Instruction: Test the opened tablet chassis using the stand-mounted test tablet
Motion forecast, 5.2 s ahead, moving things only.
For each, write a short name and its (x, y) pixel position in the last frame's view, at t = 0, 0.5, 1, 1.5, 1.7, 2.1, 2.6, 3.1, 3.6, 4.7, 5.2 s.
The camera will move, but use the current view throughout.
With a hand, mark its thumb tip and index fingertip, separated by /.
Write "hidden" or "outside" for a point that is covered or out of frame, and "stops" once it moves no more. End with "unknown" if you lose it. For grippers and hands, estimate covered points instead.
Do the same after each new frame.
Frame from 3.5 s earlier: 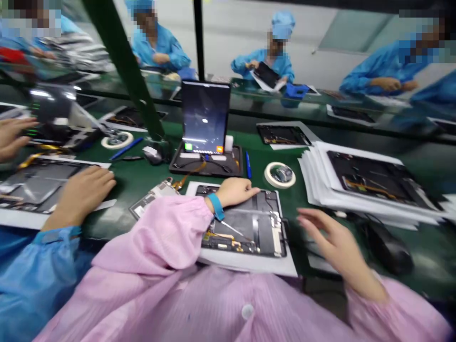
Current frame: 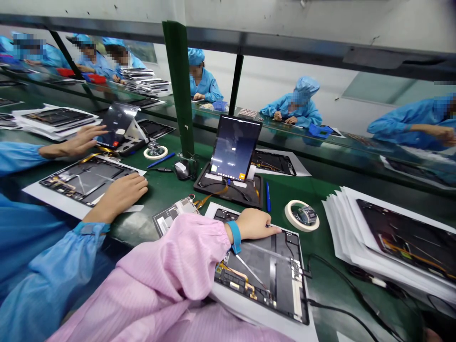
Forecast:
opened black tablet chassis: (262, 266) (262, 266) (262, 266) (262, 266) (262, 266) (262, 266) (262, 266) (252, 266) (251, 267) (243, 262) (243, 262)
blue marker pen: (269, 197) (269, 197) (269, 197) (269, 197) (269, 197) (267, 188) (343, 249) (341, 274) (325, 272) (330, 265) (328, 266)
black audio jack cable: (331, 268) (331, 268) (331, 268) (312, 269) (311, 266) (313, 262) (315, 258) hidden hidden hidden hidden
left hand: (282, 228)/(267, 229) (282, 229)/(267, 230) (282, 229)/(266, 229) (281, 232)/(265, 229) (281, 232)/(272, 225) (209, 168)/(208, 161) (232, 182)/(225, 174) (250, 249)/(240, 237) (260, 230)/(254, 227) (256, 256)/(246, 240) (256, 257)/(246, 240)

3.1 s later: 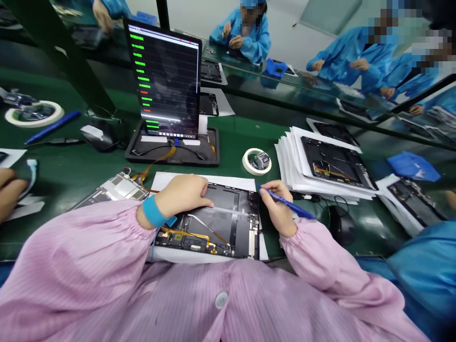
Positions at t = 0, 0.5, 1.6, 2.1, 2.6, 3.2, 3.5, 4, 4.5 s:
blue marker pen: (286, 203) (274, 204) (279, 198) (277, 200) (241, 161) (226, 151) stops
left hand: (212, 205)/(200, 197) (219, 185)/(213, 183) (217, 209)/(206, 198) (218, 210)/(207, 198) (187, 206)/(182, 198) (181, 201)/(183, 205) (181, 200)/(185, 204) (184, 200)/(187, 203) (185, 199)/(187, 202)
right hand: (261, 190)/(263, 189) (260, 189)/(258, 183) (254, 196)/(257, 200) (252, 195)/(254, 200) (236, 154)/(233, 148) (235, 129)/(243, 113) (208, 183)/(208, 172) (217, 176)/(214, 177) (215, 178)/(214, 177)

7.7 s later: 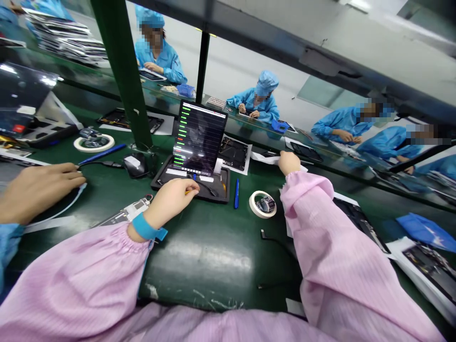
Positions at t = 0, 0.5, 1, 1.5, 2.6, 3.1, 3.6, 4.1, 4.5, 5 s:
opened black tablet chassis: (274, 154) (248, 175) (227, 252) (218, 252) (221, 248) stops
white foam sheet: (272, 160) (225, 213) (194, 254) (184, 263) (195, 260) stops
orange flex ribbon cable: (189, 193) (192, 195) (196, 197) (200, 200) (182, 202) (182, 202) (182, 202) (204, 212) (190, 210) (191, 210)
left hand: (197, 190)/(199, 190) (183, 174)/(183, 176) (194, 186)/(196, 187) (199, 199)/(202, 198) (166, 155)/(162, 152) (160, 153)/(162, 150) (164, 156)/(164, 152) (220, 217)/(220, 217) (208, 214)/(204, 212) (202, 211)/(196, 211)
right hand: (283, 159)/(282, 157) (291, 222)/(266, 189) (197, 290)/(190, 262) (210, 278)/(200, 245) (226, 240)/(219, 226) (227, 240)/(219, 226) (224, 238)/(218, 224) (276, 220)/(271, 219) (281, 243)/(278, 242) (274, 243)/(275, 243)

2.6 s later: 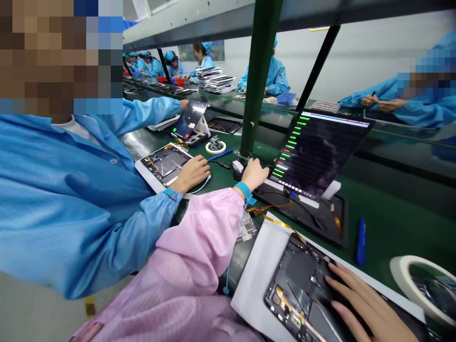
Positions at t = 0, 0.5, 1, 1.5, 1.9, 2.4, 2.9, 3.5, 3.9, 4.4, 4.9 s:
opened black tablet chassis: (321, 299) (321, 299) (321, 299) (321, 299) (321, 299) (321, 299) (321, 299) (321, 299) (321, 299) (321, 299) (344, 329)
orange flex ribbon cable: (276, 223) (276, 223) (276, 223) (304, 247) (284, 236) (286, 236) (284, 232) (311, 245) (312, 243) (301, 247) (301, 247)
left hand: (267, 168)/(263, 164) (261, 165)/(262, 162) (266, 169)/(266, 165) (347, 278)/(341, 275) (318, 258)/(308, 249) (306, 247)/(296, 243) (312, 252)/(299, 243) (326, 256)/(316, 250) (319, 249)/(312, 247) (313, 331)/(324, 315) (278, 319)/(288, 319)
right hand: (336, 309)/(322, 279) (336, 309)/(323, 279) (335, 306)/(324, 277) outside outside outside outside outside outside outside outside

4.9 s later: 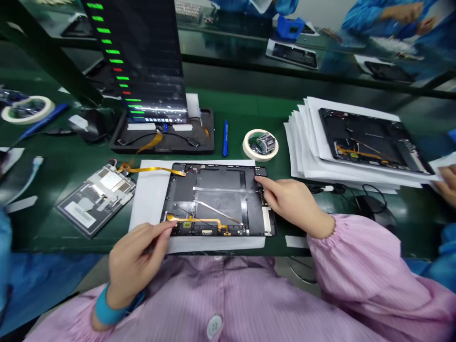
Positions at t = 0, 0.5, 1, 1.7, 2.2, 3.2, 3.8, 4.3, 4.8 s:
left hand: (167, 233)/(175, 227) (173, 228)/(180, 221) (193, 253)/(229, 245) (158, 113)/(145, 86) (173, 127)/(177, 115) (181, 178)/(190, 181) (188, 184)/(193, 187) stops
right hand: (268, 188)/(257, 179) (268, 187)/(256, 177) (268, 187)/(258, 177) (269, 187)/(259, 176) (269, 187)/(259, 176) (207, 181)/(205, 183) (199, 186)/(201, 187) stops

